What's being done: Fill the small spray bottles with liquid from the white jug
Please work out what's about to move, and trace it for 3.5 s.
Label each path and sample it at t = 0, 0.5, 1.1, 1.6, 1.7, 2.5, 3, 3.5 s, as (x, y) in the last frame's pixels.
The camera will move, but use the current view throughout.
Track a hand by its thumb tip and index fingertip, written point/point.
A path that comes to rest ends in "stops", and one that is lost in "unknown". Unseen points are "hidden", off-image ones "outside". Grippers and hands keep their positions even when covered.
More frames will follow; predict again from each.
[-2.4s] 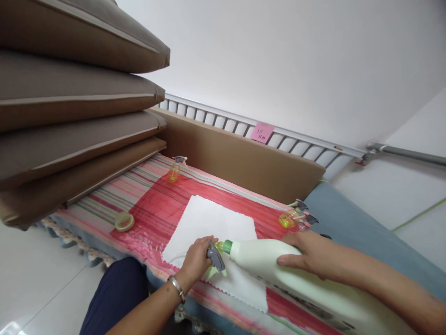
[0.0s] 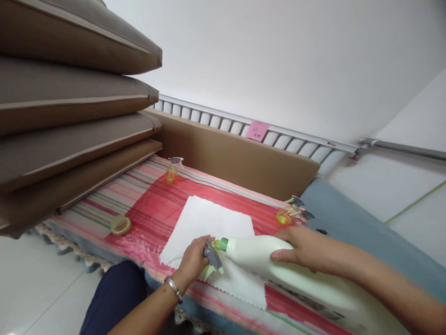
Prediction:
white jug with green spout: (296, 275) (280, 274) (238, 206) (236, 209) stops
round yellow spray bottle: (211, 257) (210, 250) (211, 247) (211, 247) (211, 246) (208, 248) (207, 248) (210, 251)
grey and pale green trigger spray head: (213, 257) (208, 253) (206, 252) (203, 249) (204, 249) (199, 234) (226, 208) (218, 237)
left hand: (204, 258)/(214, 239) (202, 256)/(211, 237) (204, 256)/(211, 237) (209, 252)/(209, 234) (210, 252)/(209, 234) (207, 237)/(204, 222) (242, 205)/(234, 193) (228, 234)/(224, 225)
right hand: (272, 254)/(280, 257) (282, 246)/(287, 254) (239, 215)/(242, 217) (228, 250)/(233, 233) (226, 250)/(231, 232) (203, 258)/(212, 235) stops

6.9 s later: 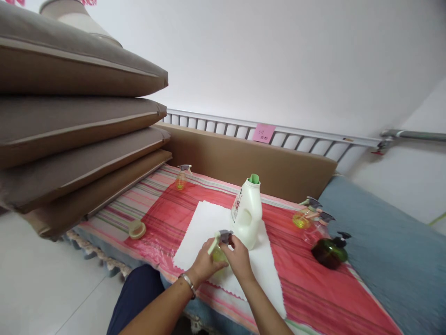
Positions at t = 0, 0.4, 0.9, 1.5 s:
left hand: (227, 264)/(222, 237) (227, 263)/(222, 238) (225, 251)/(221, 231) (226, 233)/(228, 232)
right hand: (221, 241)/(222, 240) (220, 243)/(222, 241) (221, 241)/(222, 237) (234, 240)/(235, 225)

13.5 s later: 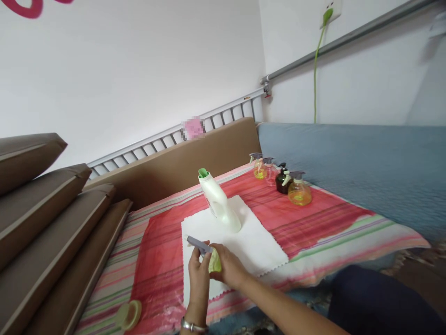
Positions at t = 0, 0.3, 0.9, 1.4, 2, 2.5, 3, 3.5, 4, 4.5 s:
white jug with green spout: (220, 203) (220, 203) (220, 203) (220, 203) (219, 206) (267, 239) (266, 247) (264, 236) (262, 229) (260, 225)
grey trigger spray head: (199, 246) (177, 241) (195, 253) (195, 258) (200, 256) (200, 256) (205, 252) (209, 249) (212, 247) (212, 247)
left hand: (210, 250)/(208, 243) (191, 240)/(188, 238) (207, 250)/(203, 245) (210, 255)/(203, 243) (213, 258)/(207, 246) (215, 258)/(209, 247) (220, 258)/(213, 245) (222, 257)/(216, 245) stops
right hand: (212, 277)/(209, 247) (211, 278)/(210, 246) (212, 275)/(211, 245) (221, 250)/(215, 234) (216, 205)/(219, 206) (255, 216)/(272, 223) (257, 235)/(275, 237) (252, 229)/(267, 230) (246, 227)/(256, 226) (241, 227)/(252, 223)

